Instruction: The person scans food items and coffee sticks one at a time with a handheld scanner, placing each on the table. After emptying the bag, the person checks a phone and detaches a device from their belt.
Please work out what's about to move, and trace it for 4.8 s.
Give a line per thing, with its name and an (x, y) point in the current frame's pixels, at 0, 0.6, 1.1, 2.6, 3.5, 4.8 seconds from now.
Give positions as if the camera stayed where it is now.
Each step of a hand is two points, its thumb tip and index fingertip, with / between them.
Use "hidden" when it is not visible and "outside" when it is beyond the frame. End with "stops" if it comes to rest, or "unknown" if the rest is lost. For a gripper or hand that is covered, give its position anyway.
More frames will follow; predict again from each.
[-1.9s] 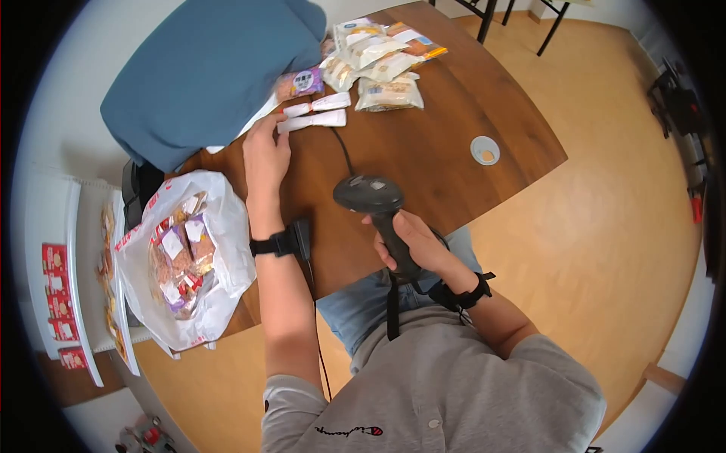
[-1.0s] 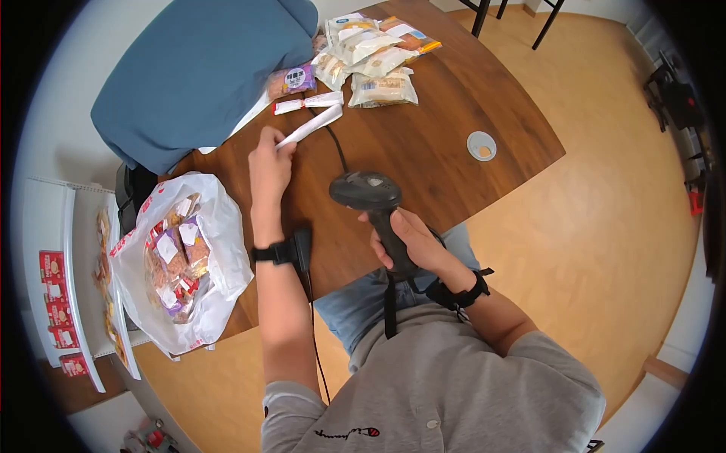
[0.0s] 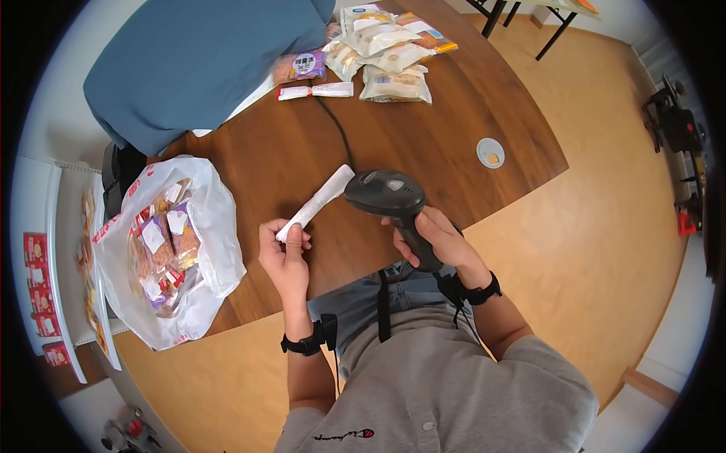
black handheld barcode scanner: (395, 206) (402, 197) (408, 198) (397, 206) (411, 196) (406, 197)
white coffee stick sachet: (316, 202) (145, 248) hidden hidden hidden hidden
white and red coffee stick sachet: (315, 91) (315, 91) (319, 90) (299, 212) (185, 244) (185, 244)
purple-wrapped brown snack: (299, 67) (299, 67) (299, 67) (299, 67) (301, 68) (325, 188)
left hand: (295, 223)/(294, 227) (154, 276)/(150, 279) (279, 96)/(277, 88) (272, 234)/(270, 228) (284, 79)/(278, 62) (321, 212)/(305, 184)
right hand: (421, 213)/(385, 223) (432, 198)/(388, 209) (435, 199)/(392, 209) (417, 216)/(384, 221) (435, 199)/(395, 207) (433, 203)/(394, 213)

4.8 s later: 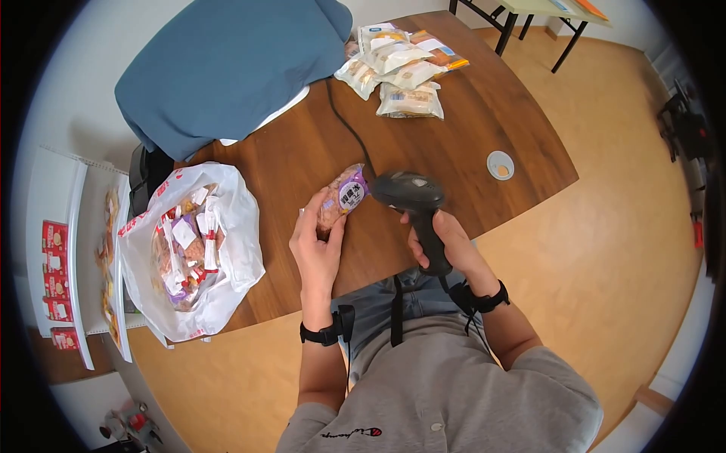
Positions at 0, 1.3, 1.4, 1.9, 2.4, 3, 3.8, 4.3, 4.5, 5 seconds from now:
purple-wrapped brown snack: (343, 196) (177, 256) (177, 256) (177, 256) (177, 256) (177, 256) (177, 256) hidden hidden hidden
cream sandwich bread packet: (396, 55) (396, 55) (396, 55) (398, 55) (386, 51) (334, 202) (306, 209) (184, 242) (194, 238) (214, 244)
left hand: (338, 218)/(324, 192) (244, 200)/(229, 189) (283, 169)/(271, 157) (380, 50)/(376, 74) (381, 57)/(371, 52) (325, 222)/(314, 229) (289, 237)/(279, 243) (186, 258)/(167, 265) (203, 226)/(186, 226) (390, 68)/(370, 75)
right hand: (441, 211)/(405, 220) (439, 212)/(405, 219) (438, 212)/(405, 219) (445, 213)/(408, 218) (445, 212)/(410, 218) (442, 222)/(405, 227) (450, 239)/(408, 232) (444, 233)/(406, 227) (444, 231)/(407, 228) (451, 227)/(409, 226)

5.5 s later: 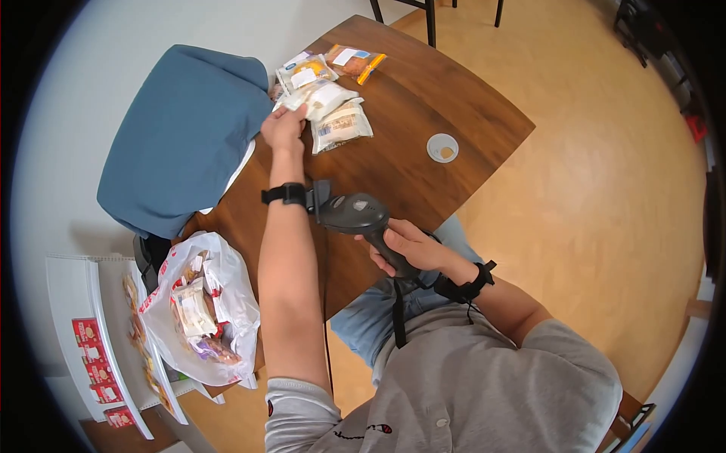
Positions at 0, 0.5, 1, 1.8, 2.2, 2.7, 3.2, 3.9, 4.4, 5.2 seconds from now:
cream sandwich bread packet: (323, 99) (276, 205) (291, 230) (182, 308) (173, 309) stops
cream sandwich bread packet: (341, 127) (341, 127) (341, 127) (341, 127) (341, 127) (342, 123) (302, 142) (291, 221) (162, 317) (165, 309)
left hand: (304, 106)/(288, 107) (261, 215)/(258, 211) (280, 244)/(278, 243) (194, 309)/(181, 311) (236, 240)/(227, 233) (337, 147)/(325, 113) (276, 146)/(278, 146) (257, 228)/(264, 226) (156, 340)/(159, 337) (184, 356)/(175, 356)

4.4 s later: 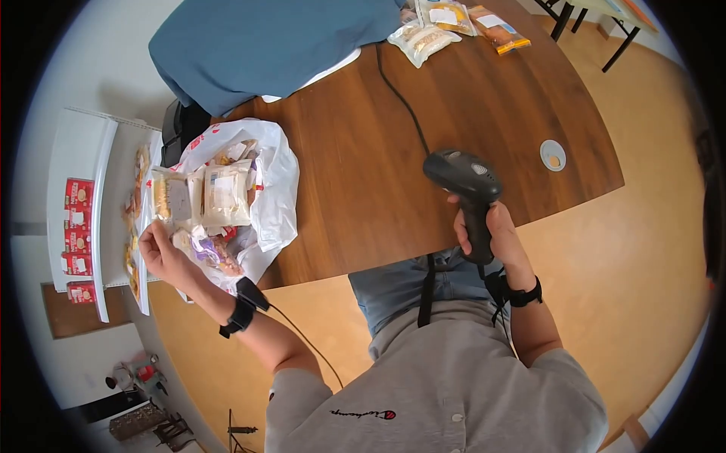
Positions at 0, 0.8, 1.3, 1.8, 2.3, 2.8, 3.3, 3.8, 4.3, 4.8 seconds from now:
black handheld barcode scanner: (470, 190) (473, 189) (473, 190) (472, 189) (474, 189) (476, 185) (488, 183) (483, 184) (493, 184) (491, 184)
white plastic shopping bag: (227, 204) (227, 204) (217, 206) (227, 210) (224, 204) (226, 201) (212, 199) stops
orange pastry packet: (498, 29) (498, 29) (498, 29) (498, 29) (498, 29) (498, 29) (498, 29) (498, 29) (520, 45) (426, 16)
yellow-printed bread packet: (446, 16) (446, 16) (446, 16) (446, 16) (446, 16) (446, 16) (446, 16) (456, 37) (466, 69) (466, 69)
purple-wrapped snack with white label: hidden hidden hidden hidden hidden hidden outside (452, 14) (450, 35) (450, 35)
left hand: (155, 226)/(159, 222) (179, 251)/(169, 248) (158, 275)/(160, 267) (152, 231)/(146, 224) (156, 136)/(157, 134) (171, 100)/(170, 93) outside (459, 22)/(442, 10) (521, 54)/(511, 25) (431, 6)/(427, 3)
right hand: (500, 208)/(452, 198) (503, 208)/(453, 198) (502, 209)/(453, 198) (499, 207)/(453, 198) (495, 204)/(457, 199) (497, 199)/(458, 193) (513, 207)/(471, 206) (509, 215)/(469, 209) (518, 213)/(473, 216) (517, 206)/(473, 210)

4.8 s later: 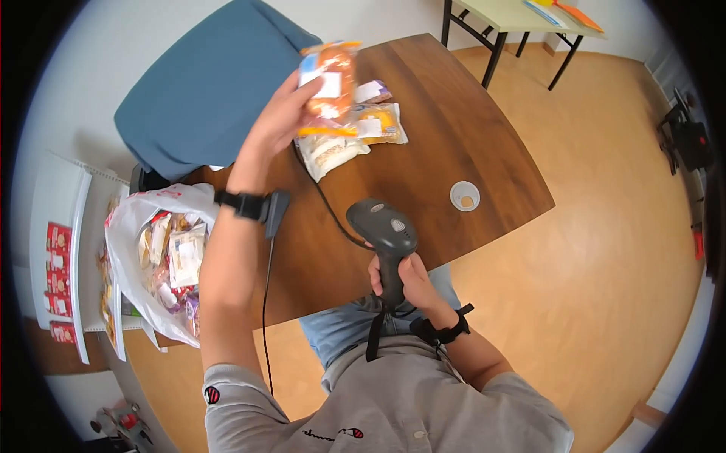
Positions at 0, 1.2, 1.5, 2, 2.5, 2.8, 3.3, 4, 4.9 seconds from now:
black handheld barcode scanner: (386, 239) (354, 240) (367, 225) (366, 223) (367, 223) (366, 226) (366, 227) stops
orange pastry packet: (328, 88) (287, 219) (191, 243) (141, 232) stops
cream sandwich bread packet: (331, 153) (331, 153) (331, 153) (331, 153) (330, 151) (318, 168) (297, 194) (158, 242) (158, 256)
left hand: (326, 82)/(328, 75) (277, 237)/(270, 216) (187, 274)/(171, 267) (238, 197)/(232, 181) (337, 164)/(316, 138) (315, 178)/(305, 154) (294, 206)/(288, 186) (166, 237)/(149, 235) (362, 154)/(356, 118)
right hand: (408, 257)/(375, 263) (377, 256)/(343, 246) (398, 234)/(352, 230) (393, 232)/(350, 230) (393, 233)/(350, 231) (393, 238)/(350, 233) (392, 242)/(352, 233) (394, 240)/(350, 233) (397, 248)/(354, 233)

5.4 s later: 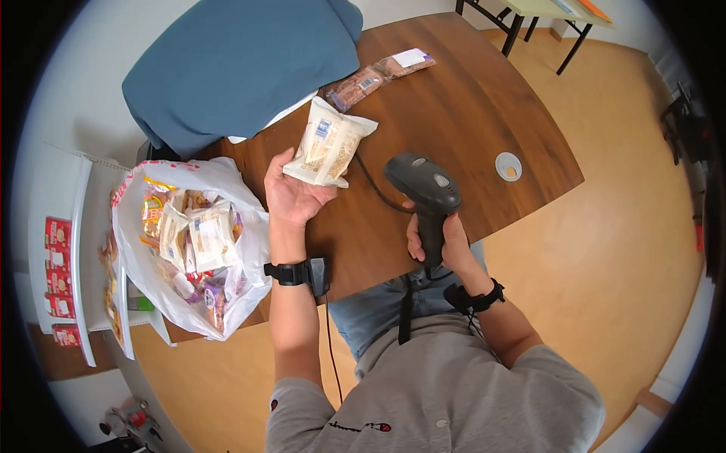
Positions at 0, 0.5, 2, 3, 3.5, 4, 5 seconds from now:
yellow-printed bread packet: (330, 144) (340, 154) (188, 188) stops
purple-wrapped brown snack: (355, 87) (355, 87) (363, 83) (341, 145) (303, 142) (168, 203) (168, 203)
purple-wrapped snack with white label: (405, 61) (405, 61) (405, 61) (405, 61) (405, 61) (405, 61) (366, 103)
left hand: (290, 150)/(323, 136) (329, 154)/(332, 142) (354, 98)/(344, 79) (305, 137)/(336, 147) (246, 147)/(285, 144) (191, 174)/(212, 143) (334, 102)/(353, 108)

